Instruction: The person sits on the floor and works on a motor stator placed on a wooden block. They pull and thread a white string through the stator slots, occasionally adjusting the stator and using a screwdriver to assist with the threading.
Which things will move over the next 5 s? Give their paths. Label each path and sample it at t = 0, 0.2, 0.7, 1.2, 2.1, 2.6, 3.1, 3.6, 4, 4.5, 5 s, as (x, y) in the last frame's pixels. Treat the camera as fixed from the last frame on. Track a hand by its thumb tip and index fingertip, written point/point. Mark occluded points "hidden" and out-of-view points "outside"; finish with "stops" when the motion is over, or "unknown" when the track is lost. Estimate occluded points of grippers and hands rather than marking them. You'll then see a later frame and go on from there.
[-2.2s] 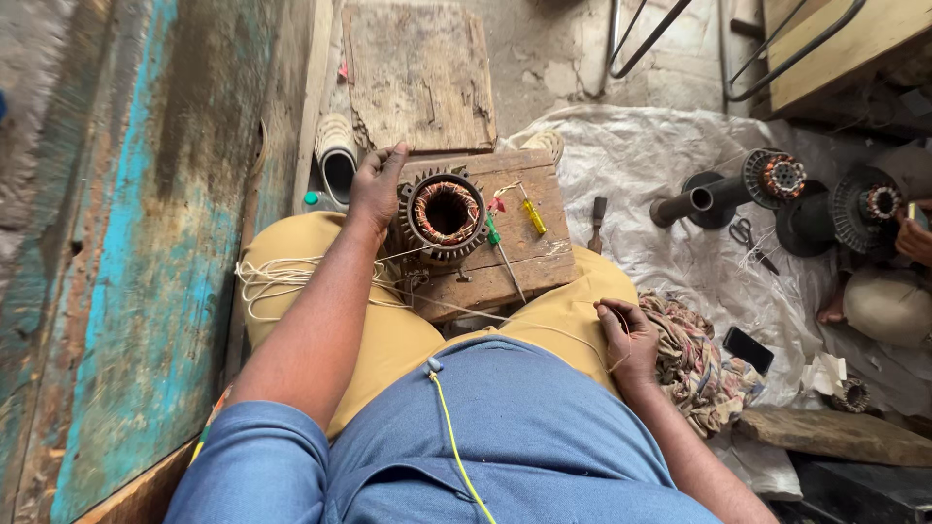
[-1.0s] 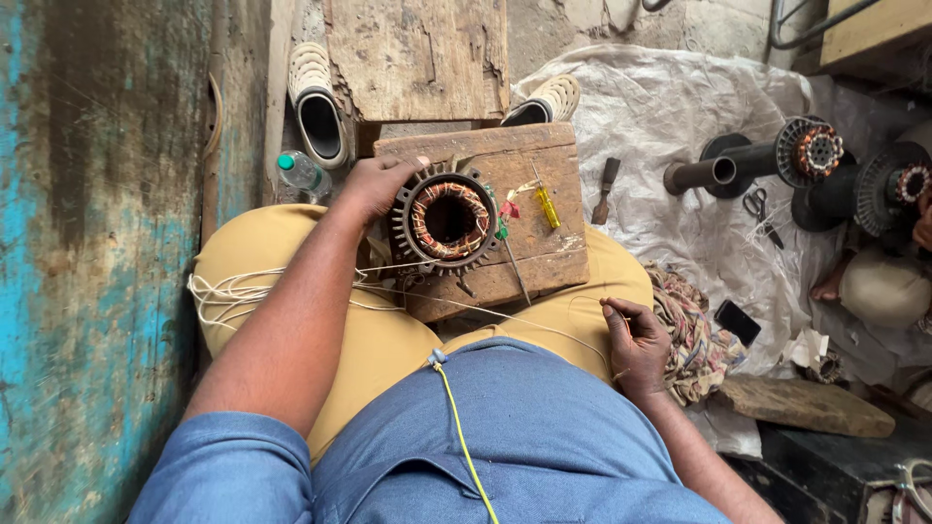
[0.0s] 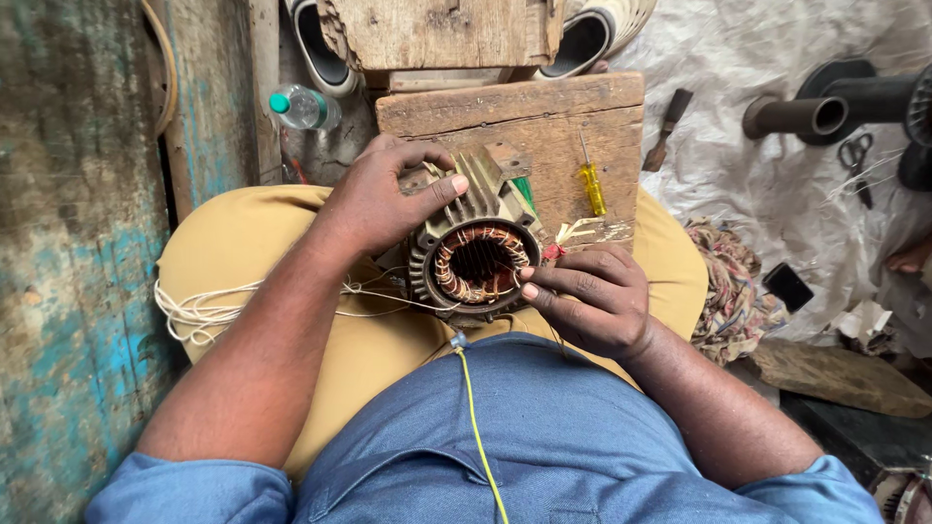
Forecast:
white string: (216, 310) (222, 310) (216, 311) (210, 317) (184, 323) (190, 322) (187, 326) (190, 324) (195, 319) (201, 316) (207, 312)
left hand: (460, 190)/(443, 165) (460, 193)/(447, 166) (461, 198)/(443, 167) (462, 197)/(443, 176) (459, 186)/(437, 177) (457, 175)/(436, 168) (448, 164)/(433, 167) (453, 175)/(429, 169) (450, 169)/(433, 171) (459, 173)/(437, 168) (463, 178)/(438, 172)
right hand: (534, 295)/(522, 291) (528, 299)/(518, 291) (524, 299)/(514, 287) (500, 290)/(498, 278) (488, 282)/(483, 281) (492, 283)/(488, 279) (466, 274)/(463, 262) (474, 276)/(469, 265) (471, 269)/(467, 256) (482, 278)/(461, 263) (490, 278)/(466, 263)

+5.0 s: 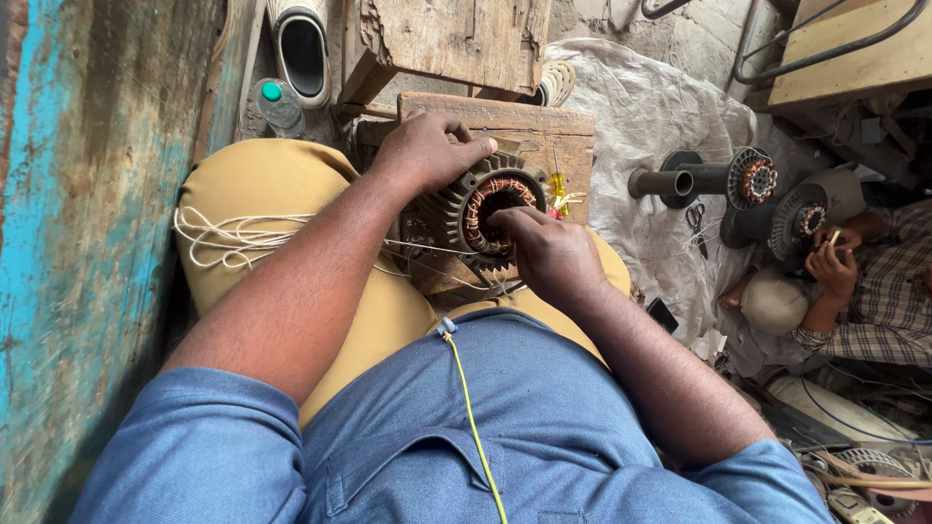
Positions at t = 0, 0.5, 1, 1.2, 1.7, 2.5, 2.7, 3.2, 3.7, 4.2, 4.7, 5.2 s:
motor stator with copper windings: (492, 211) (492, 209) (476, 189) (475, 188) (472, 210) (471, 225) (472, 225) (473, 222) (479, 216) (480, 216) (482, 208) (480, 208)
white string: (236, 236) (234, 231) (245, 226) (251, 223) (231, 234) stops
left hand: (494, 152)/(462, 149) (497, 153)/(466, 149) (482, 130)/(464, 138) (479, 132)/(461, 138) (478, 223)/(483, 193) (482, 203)/(484, 181) (485, 203)/(486, 180) (490, 195)/(497, 167) (488, 199)/(486, 166) (488, 199)/(485, 169) (487, 188)/(483, 164) (488, 200)/(480, 178)
right hand: (511, 237)/(493, 221) (503, 240)/(484, 219) (493, 205)/(483, 198) (493, 207)/(478, 194) (478, 221)/(483, 207) (483, 211)/(489, 203) (483, 214)/(486, 202) (482, 222)/(494, 211) (489, 218)/(497, 212) (494, 220)/(504, 217) (508, 240)/(504, 228) (513, 259)/(508, 245)

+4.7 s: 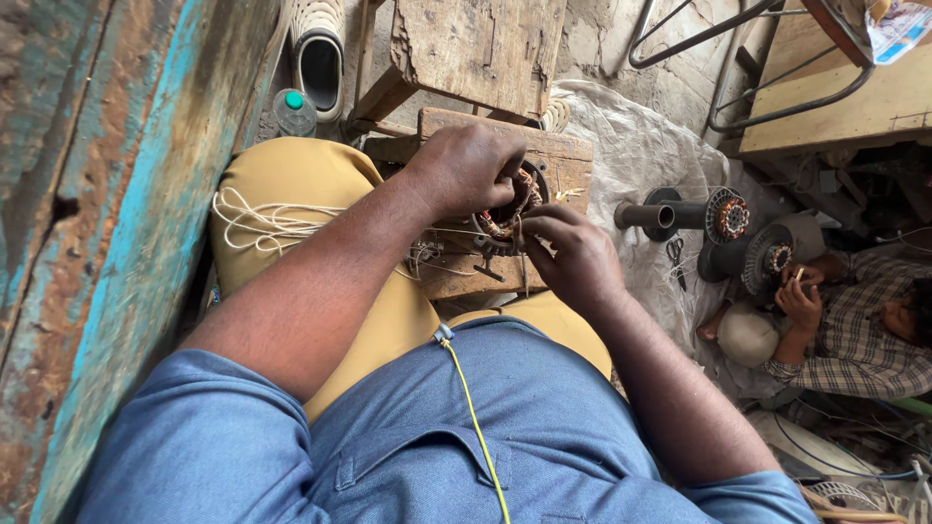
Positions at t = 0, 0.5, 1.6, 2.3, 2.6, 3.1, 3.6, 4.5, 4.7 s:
left hand: (506, 189)/(503, 166) (508, 199)/(500, 179) (506, 193)/(502, 176) (501, 193)/(501, 172) (496, 191)/(497, 173) (493, 191)/(490, 171) (490, 187)/(485, 170) stops
right hand: (523, 238)/(520, 227) (527, 257)/(523, 244) (548, 278)/(555, 274) (519, 284)/(520, 270) (545, 258)/(549, 240) (532, 237)/(525, 218) (518, 240)/(506, 229) (504, 273)/(500, 266) (517, 241)/(516, 231)

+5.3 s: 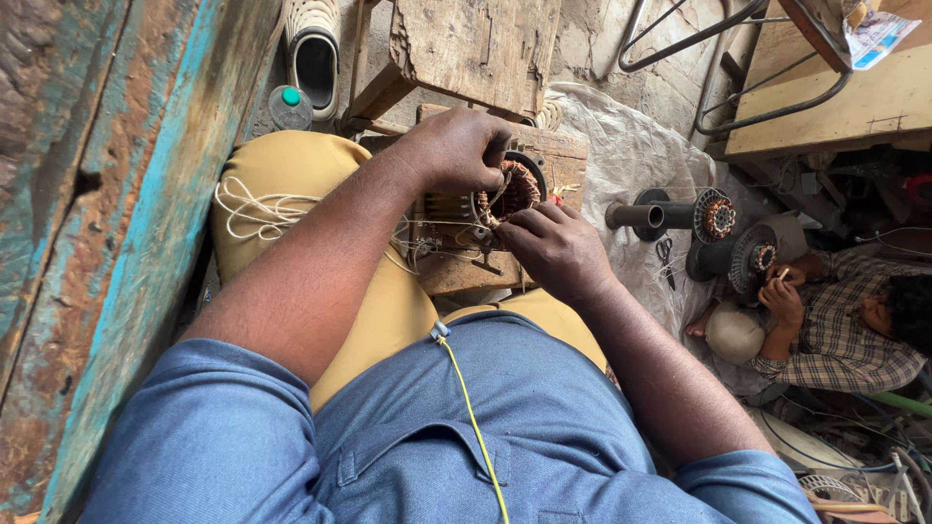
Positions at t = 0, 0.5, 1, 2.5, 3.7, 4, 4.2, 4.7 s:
motor stator with copper windings: (501, 196) (499, 198) (500, 198) (538, 177) (579, 182) stops
white string: (265, 210) (263, 209) (264, 207) (310, 159) (540, 206) (529, 205) (525, 202) (462, 162)
left hand: (491, 182)/(488, 164) (493, 180)/(492, 163) (498, 179)/(496, 162) (526, 127)/(527, 121) (486, 168)/(512, 138) (489, 167)/(500, 134) (486, 164)/(496, 130) (472, 154)/(482, 104)
right hand: (507, 243)/(502, 229) (521, 247)/(498, 230) (511, 246)/(501, 226) (570, 287)/(563, 286) (802, 485)/(807, 475) (773, 501)/(776, 492) (752, 500)/(757, 492) (720, 469)/(728, 462)

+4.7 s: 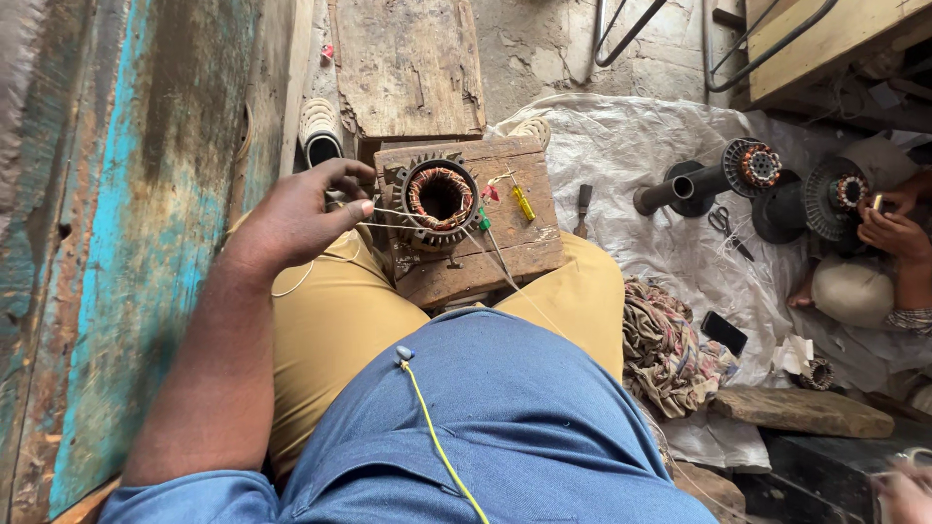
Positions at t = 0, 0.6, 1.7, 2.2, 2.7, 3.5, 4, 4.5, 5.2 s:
white string: (408, 218) (391, 213) (466, 229) (380, 206) (401, 214) (381, 237) (471, 226) (476, 236) (404, 225)
left hand: (372, 209)/(373, 172) (346, 213)/(361, 175) (412, 189)/(414, 162) (97, 103)/(81, 47) (92, 201)/(117, 110) (29, 476)/(151, 276) (352, 179)/(378, 135) (375, 226)/(390, 179) (243, 425)/(334, 295)
right hand: (822, 442)/(833, 432) (495, 269)/(490, 254) unknown

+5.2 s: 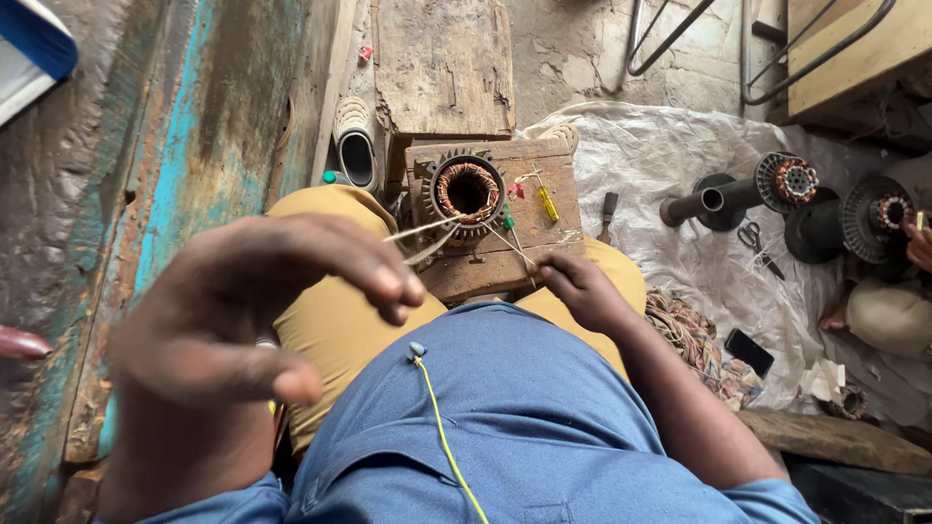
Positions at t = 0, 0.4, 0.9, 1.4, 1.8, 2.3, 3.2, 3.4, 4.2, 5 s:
white string: (437, 230) (560, 280) (546, 274) (473, 227) (488, 198) (498, 198) (486, 198) (484, 197) (480, 192) (482, 184)
left hand: (299, 409)/(382, 292) (496, 301)/(547, 244) (525, 188)/(556, 158) (554, 184)/(582, 153) (549, 137)/(574, 116) (510, 106)/(505, 40) (455, 201)/(453, 189) (458, 207)/(458, 197) (475, 229)/(458, 204) (477, 225)/(453, 197)
right hand: (542, 271)/(535, 272) (630, 331)/(619, 333) (599, 284)/(603, 245) (477, 239)/(475, 228) (486, 240)/(480, 230) (500, 240)/(497, 233) (487, 234)/(492, 232) (488, 219)/(493, 217) (485, 201)/(489, 196) (515, 251)/(514, 236)

